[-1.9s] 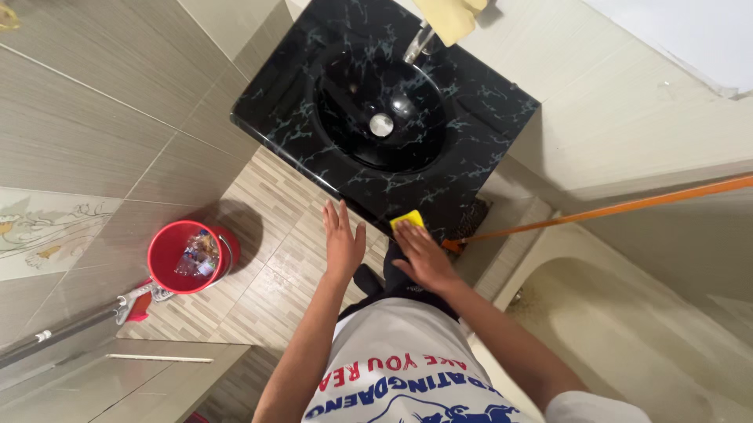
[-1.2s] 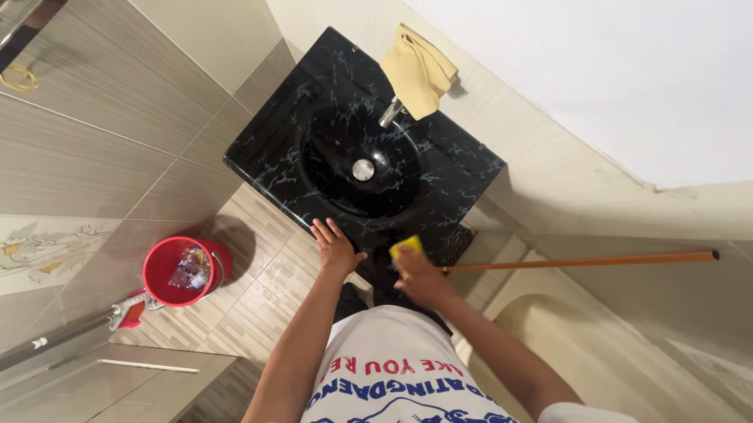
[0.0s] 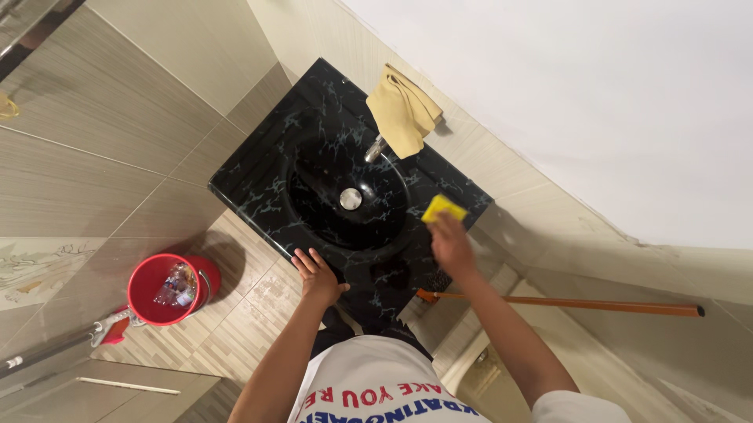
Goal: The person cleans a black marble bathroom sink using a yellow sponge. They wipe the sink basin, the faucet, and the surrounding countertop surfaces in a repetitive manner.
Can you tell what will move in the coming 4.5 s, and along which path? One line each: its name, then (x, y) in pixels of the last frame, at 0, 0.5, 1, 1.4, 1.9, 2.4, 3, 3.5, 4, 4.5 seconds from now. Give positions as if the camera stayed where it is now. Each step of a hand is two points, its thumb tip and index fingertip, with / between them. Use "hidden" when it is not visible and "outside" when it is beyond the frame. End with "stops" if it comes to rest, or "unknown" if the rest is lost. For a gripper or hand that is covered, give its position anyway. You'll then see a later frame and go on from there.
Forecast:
yellow sponge: (444, 214) (421, 205) (432, 161) (414, 157) (397, 246) (408, 207) (303, 202) (349, 138) (365, 144) (396, 198)
left hand: (349, 287)/(315, 268) (350, 286)/(316, 260) (353, 287)/(316, 254) (354, 290)/(321, 256) (352, 287)/(318, 256) (354, 283)/(316, 249) (340, 273)/(311, 252) (332, 262)/(288, 236) (332, 262)/(300, 247) (334, 257)/(291, 236)
right hand: (435, 237)/(430, 222) (403, 229)/(413, 203) (401, 180)/(418, 155) (390, 183)/(406, 153) (370, 277)/(387, 245) (381, 237)/(401, 215) (291, 223)/(298, 196) (315, 154)/(342, 136) (332, 174)/(357, 147) (371, 237)/(393, 203)

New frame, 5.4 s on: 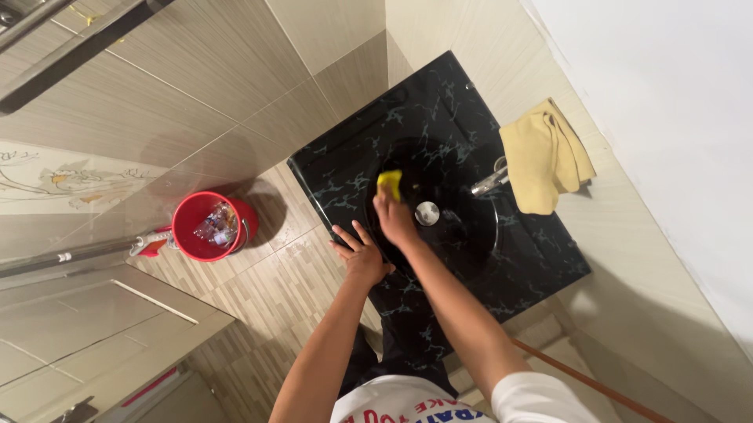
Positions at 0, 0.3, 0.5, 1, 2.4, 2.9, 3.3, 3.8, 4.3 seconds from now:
yellow sponge: (389, 186) (453, 261) (468, 206) (405, 252) (398, 175) (374, 220) (387, 217) (443, 148) (457, 258)
left hand: (395, 269)/(355, 225) (395, 268)/(356, 221) (394, 269)/(354, 224) (392, 272)/(355, 229) (391, 273)/(355, 227) (379, 269)/(372, 231) (376, 267)/(368, 224) (396, 268)/(356, 225) (393, 268)/(356, 231)
right hand: (378, 197)/(381, 184) (426, 274)/(443, 255) (441, 235)/(464, 209) (395, 262)/(395, 256) (383, 194)/(390, 165) (374, 240)/(369, 219) (384, 241)/(379, 215) (427, 177)/(433, 150) (445, 273)/(447, 273)

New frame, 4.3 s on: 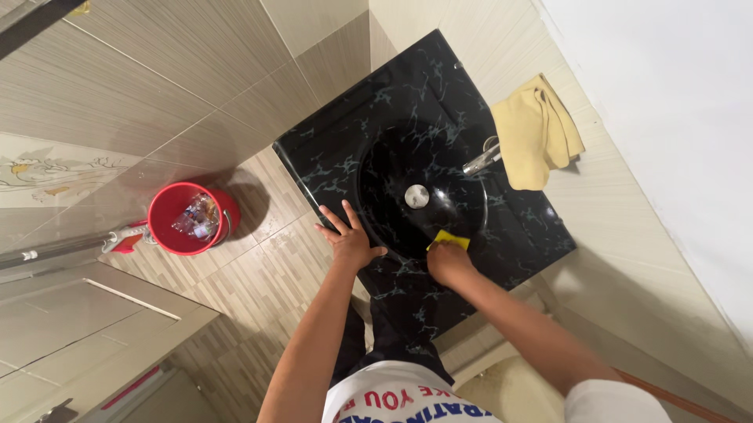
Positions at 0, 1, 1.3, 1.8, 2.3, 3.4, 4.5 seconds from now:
yellow sponge: (449, 243) (422, 235) (445, 224) (439, 257) (432, 295) (401, 307) (387, 284)
left hand: (386, 254)/(348, 217) (388, 254)/(350, 223) (388, 252)/(348, 217) (389, 252)/(346, 207) (388, 253)/(350, 212) (250, 328)/(242, 322) (258, 337)/(251, 329)
right hand: (437, 259)/(439, 259) (422, 255)/(413, 242) (438, 250)/(429, 241) (436, 281)/(433, 258) (398, 328)/(424, 295) (367, 324)/(394, 303) (369, 302)/(382, 285)

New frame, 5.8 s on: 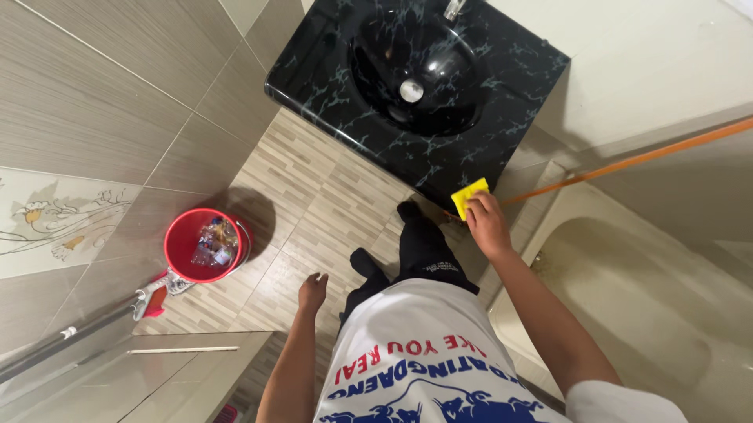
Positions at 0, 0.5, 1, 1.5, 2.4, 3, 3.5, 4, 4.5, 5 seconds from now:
yellow sponge: (471, 197) (413, 171) (322, 126) (342, 144) (274, 85) (327, 31) (307, 66) (354, 6) outside outside
left hand: (329, 269)/(320, 267) (417, 186)/(406, 176) (355, 125)/(324, 119) (376, 138)/(340, 143) (309, 79)/(271, 78) (364, 45)/(336, 26) (318, 76)/(308, 62) (365, 23)/outside outside outside
right hand: (466, 207)/(467, 201) (418, 184)/(418, 178) (514, 123)/(514, 109) (519, 111)/(530, 93) (521, 110)/(533, 90) (523, 104)/(534, 84) (523, 102)/(534, 82) (522, 103)/(533, 83) (520, 100)/(531, 80) (522, 95)/(531, 79)

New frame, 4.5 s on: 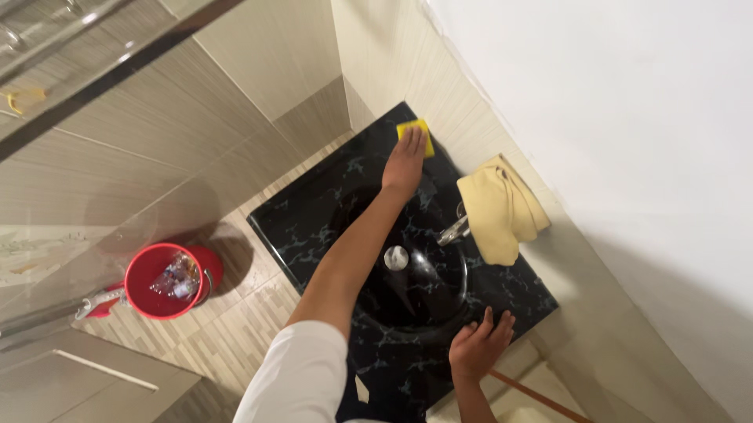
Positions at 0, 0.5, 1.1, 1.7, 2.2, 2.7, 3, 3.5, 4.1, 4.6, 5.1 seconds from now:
yellow sponge: (414, 139) (434, 153) (450, 197) (444, 188) (415, 150) (354, 154) (300, 212) (281, 223) (299, 259) (296, 220) (315, 209)
left hand: (416, 157)/(421, 131) (434, 172)/(441, 146) (439, 222)/(456, 199) (444, 220)/(457, 192) (431, 184)/(423, 146) (379, 179)/(359, 149) (334, 230)/(307, 205) (316, 230)/(282, 218) (333, 272)/(300, 255) (336, 238)/(303, 217) (354, 234)/(323, 202)
right hand: (474, 322)/(490, 308) (477, 319)/(492, 307) (474, 327)/(489, 314) (473, 324)/(489, 312) (475, 326)/(491, 313) (478, 325)/(494, 313) (483, 323)/(498, 311) stops

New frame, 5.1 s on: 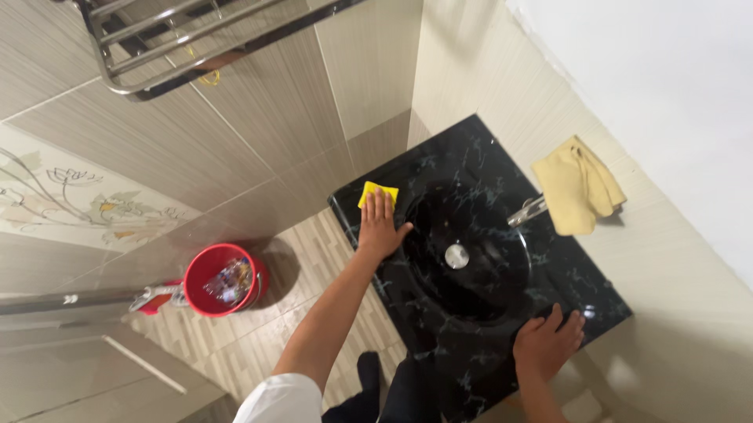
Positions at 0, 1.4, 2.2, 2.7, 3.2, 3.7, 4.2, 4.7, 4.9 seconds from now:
yellow sponge: (378, 197) (413, 295) (387, 269) (362, 197) (390, 309) (365, 232) (371, 269) (378, 289) (401, 333)
left hand: (411, 224)/(385, 192) (445, 339)/(419, 289) (418, 315)/(390, 263) (399, 229)/(368, 191) (423, 341)/(399, 298) (393, 264)/(371, 231) (403, 301)/(382, 263) (412, 326)/(387, 282) (426, 372)/(408, 325)

